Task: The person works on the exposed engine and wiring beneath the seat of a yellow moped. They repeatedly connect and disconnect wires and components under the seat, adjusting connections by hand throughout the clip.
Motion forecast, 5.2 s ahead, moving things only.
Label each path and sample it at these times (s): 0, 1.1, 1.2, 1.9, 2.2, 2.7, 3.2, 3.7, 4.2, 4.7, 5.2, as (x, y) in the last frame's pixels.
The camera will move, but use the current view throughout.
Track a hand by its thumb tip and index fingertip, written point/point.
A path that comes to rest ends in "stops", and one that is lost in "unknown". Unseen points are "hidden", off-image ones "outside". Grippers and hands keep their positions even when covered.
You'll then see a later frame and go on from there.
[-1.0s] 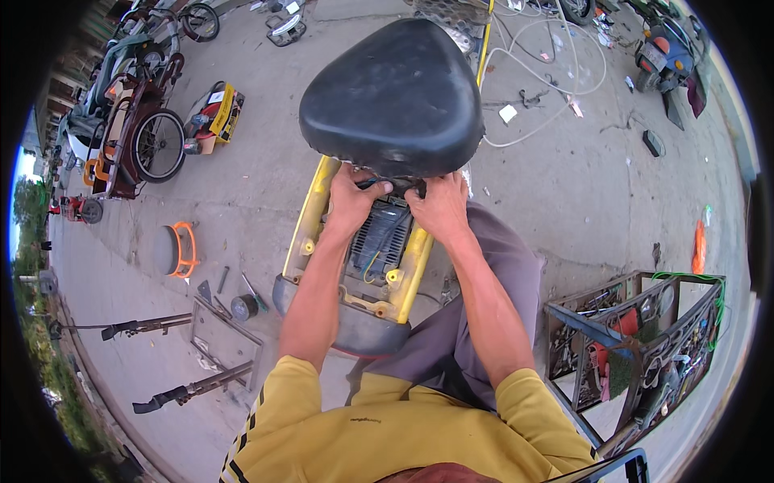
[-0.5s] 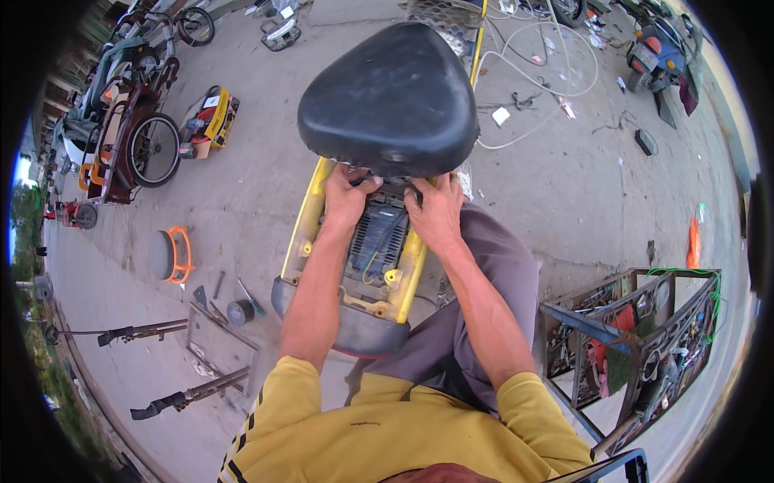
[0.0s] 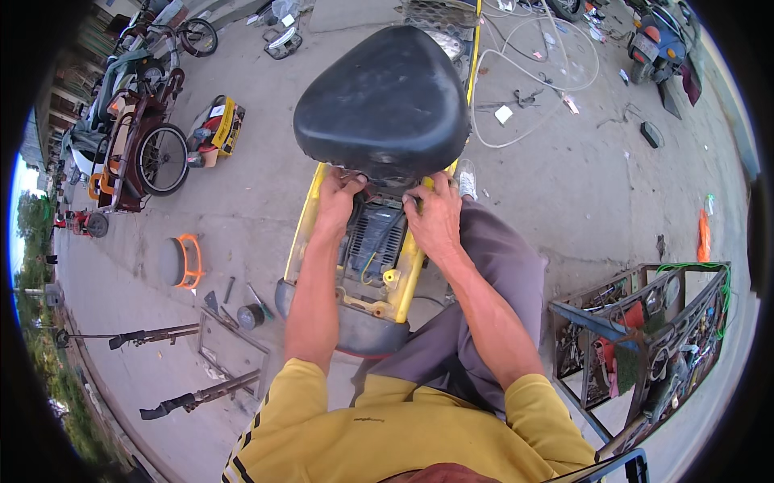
left hand: (361, 177)/(358, 165) (350, 176)/(355, 164) (351, 177)/(354, 165) (356, 173)/(345, 176) (351, 172)/(348, 174) (348, 176)/(349, 181) (360, 184)/(357, 173) stops

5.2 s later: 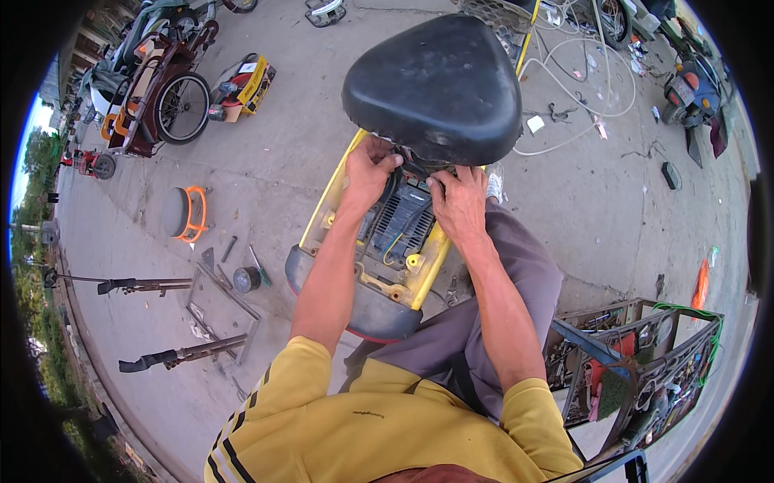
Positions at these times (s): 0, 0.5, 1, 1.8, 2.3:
left hand: (398, 156)/(390, 148) (400, 153)/(392, 149) (390, 152)/(389, 151) (390, 147)/(393, 144) (384, 144)/(385, 143)

